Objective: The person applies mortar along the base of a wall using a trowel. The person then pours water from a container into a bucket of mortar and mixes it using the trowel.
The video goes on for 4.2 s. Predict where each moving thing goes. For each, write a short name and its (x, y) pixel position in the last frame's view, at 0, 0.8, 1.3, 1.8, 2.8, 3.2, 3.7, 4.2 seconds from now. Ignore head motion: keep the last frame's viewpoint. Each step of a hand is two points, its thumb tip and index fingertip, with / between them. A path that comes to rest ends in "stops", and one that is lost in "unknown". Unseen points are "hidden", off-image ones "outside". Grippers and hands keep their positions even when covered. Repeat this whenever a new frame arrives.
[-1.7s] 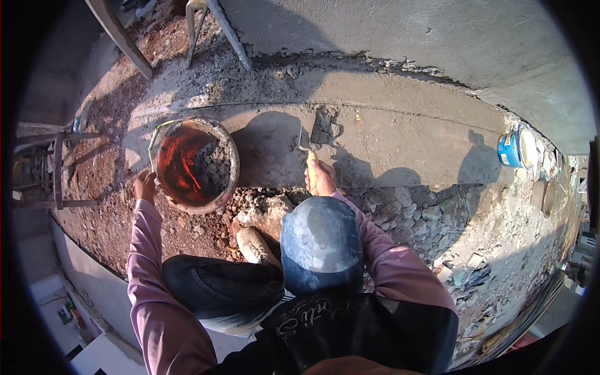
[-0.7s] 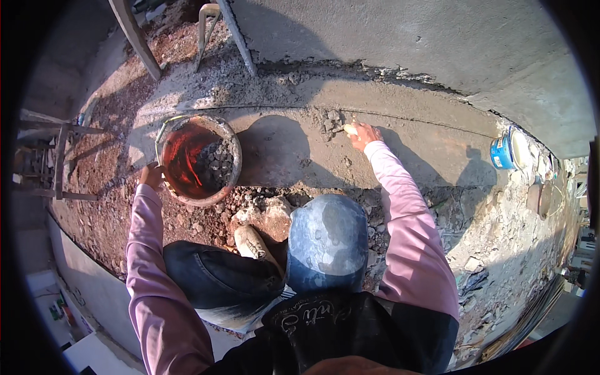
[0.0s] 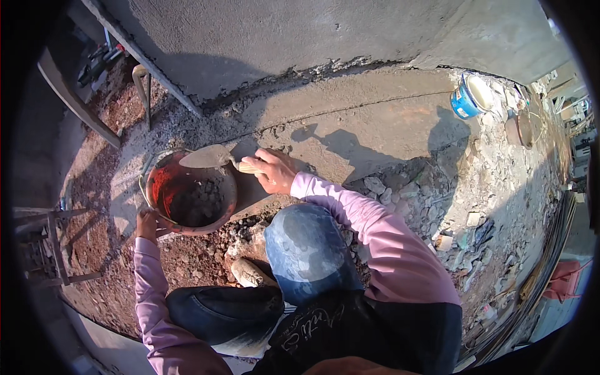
steel trowel with wooden handle: (217, 158) (340, 88) (309, 95) (242, 104) (236, 111) (252, 100) (231, 122) (236, 101)
left hand: (154, 209)/(156, 208) (144, 231)/(139, 232) (128, 217)/(121, 218) (191, 236)/(183, 203) unknown
right hand: (261, 172)/(249, 159) (353, 92)/(357, 84) (328, 97)/(326, 87) (256, 105)/(253, 98) (253, 108)/(246, 100) (274, 102)/(264, 92) (251, 116)/(240, 110) (253, 105)/(247, 98)

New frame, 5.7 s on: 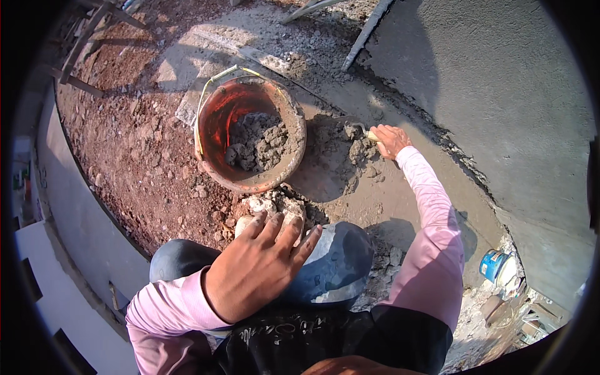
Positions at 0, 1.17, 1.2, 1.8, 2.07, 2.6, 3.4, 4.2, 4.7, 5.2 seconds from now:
steel trowel with wooden handle: (358, 130) (305, 135) (306, 132) (391, 137) (404, 111) (408, 141) (363, 175) (353, 158) (341, 146) (340, 147)
left hand: (291, 260)/(315, 225) (314, 253)/(337, 223) (314, 250)/(337, 220) (295, 242)/(321, 207) (290, 239)/(314, 202) (291, 245)/(316, 210) (287, 222)/(311, 174) (261, 152)/(262, 116) (255, 159)/(256, 124) (263, 169)/(267, 138)
right hand: (382, 140)/(375, 127) (314, 151)/(310, 159) (311, 141)/(307, 149) (398, 163)/(406, 156) (410, 133)/(416, 123) (408, 167)/(414, 156) (368, 183)/(376, 178) (365, 181)/(371, 169) (340, 169)/(340, 165) (330, 151)/(330, 155)

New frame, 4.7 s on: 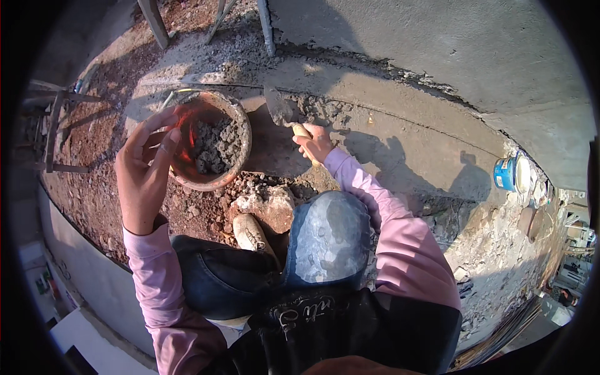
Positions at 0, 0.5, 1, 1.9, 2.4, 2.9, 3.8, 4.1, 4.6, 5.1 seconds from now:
steel trowel with wooden handle: (287, 115) (295, 120) (330, 141) (328, 128) (286, 158) (308, 181) (321, 121) (227, 124) (397, 137) (362, 128)
left hand: (174, 131)/(172, 110) (194, 144)/(192, 122) (210, 135)/(209, 111) (209, 146)/(210, 122) (231, 141)/(234, 116) (229, 141)/(231, 113) (171, 108)/(171, 88) (187, 108)/(183, 86) (200, 108)/(199, 87) (213, 111)/(210, 91)
right hand: (295, 136)/(295, 133) (287, 128)/(289, 131) (327, 160)/(328, 157) (325, 141)/(323, 142) (305, 175)/(303, 171) (334, 194)/(336, 184) (348, 147)/(349, 128) (268, 144)/(252, 125) (404, 155)/(411, 153) (366, 145)/(370, 133)

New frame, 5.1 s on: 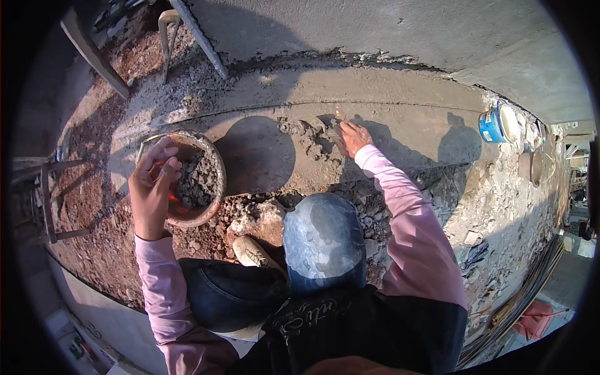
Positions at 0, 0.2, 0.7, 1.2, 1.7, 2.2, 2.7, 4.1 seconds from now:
steel trowel with wooden handle: (332, 123) (370, 128) (314, 153) (286, 134) (254, 123) (306, 153) (301, 135) (307, 115)
left hand: (173, 158)/(167, 138) (163, 163)/(159, 145) (173, 153)/(170, 133) (132, 156)/(127, 139) (133, 159)/(128, 141) (152, 142)/(150, 125) (138, 151)/(135, 135) (138, 154)/(134, 136)
right hand: (341, 138)/(341, 126) (381, 152)/(390, 144) (319, 167)/(329, 160) (311, 149)/(316, 140) (291, 138)/(290, 121) (319, 165)/(323, 154) (318, 154)/(325, 141) (327, 131)/(326, 120)

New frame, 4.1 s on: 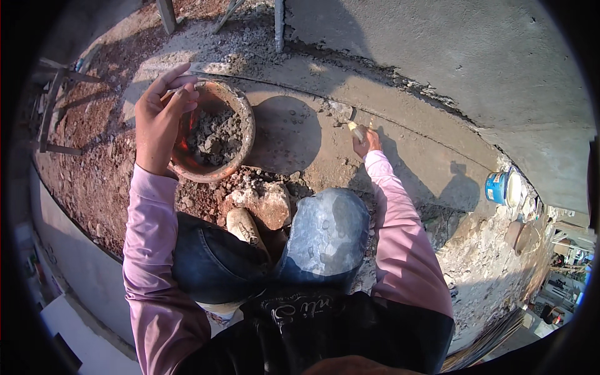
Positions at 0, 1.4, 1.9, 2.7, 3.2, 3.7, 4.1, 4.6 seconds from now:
steel trowel with wooden handle: (343, 115) (310, 191) (325, 173) (308, 113) (248, 107) hidden hidden hidden
left hand: (188, 82)/(189, 64) (186, 87)/(186, 68) (187, 84)/(189, 66) (100, 119)/(100, 102) (170, 105)/(170, 101) (187, 126)/(179, 130) (314, 158)/(294, 138) (489, 11)/outside
right hand: (356, 137)/(359, 127) (350, 205)/(344, 191) (347, 190)/(346, 178) (328, 127)/(332, 114) (265, 140)/(256, 115) (281, 136)/(285, 119) (501, 309)/(502, 303) outside

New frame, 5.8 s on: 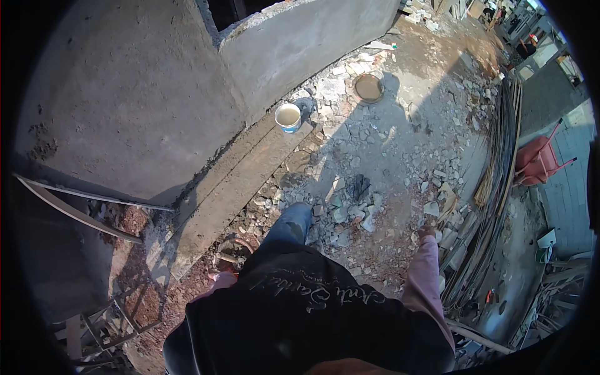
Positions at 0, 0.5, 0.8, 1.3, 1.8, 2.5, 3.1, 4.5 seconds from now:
orange mortar bucket: (234, 257) (276, 215) (283, 192) (304, 173) (317, 173) (305, 170) (299, 172) (290, 176)
small translucent plastic cup: hidden hidden hidden hidden hidden hidden (278, 117) (277, 151)
left hand: (216, 259)/(219, 265) (259, 211)/(265, 223) (269, 191)/(278, 203) (295, 172)/(303, 176) (303, 159)/(312, 162) (292, 148)/(296, 151) (288, 182)/(294, 179) (293, 196)/(295, 198)
right hand: (416, 227)/(420, 226) (432, 160)/(430, 157) (404, 134)/(400, 130) (343, 85)/(347, 87) (332, 100)/(330, 102) (278, 118)/(269, 117) (277, 113)/(273, 113) (272, 146)/(269, 150)

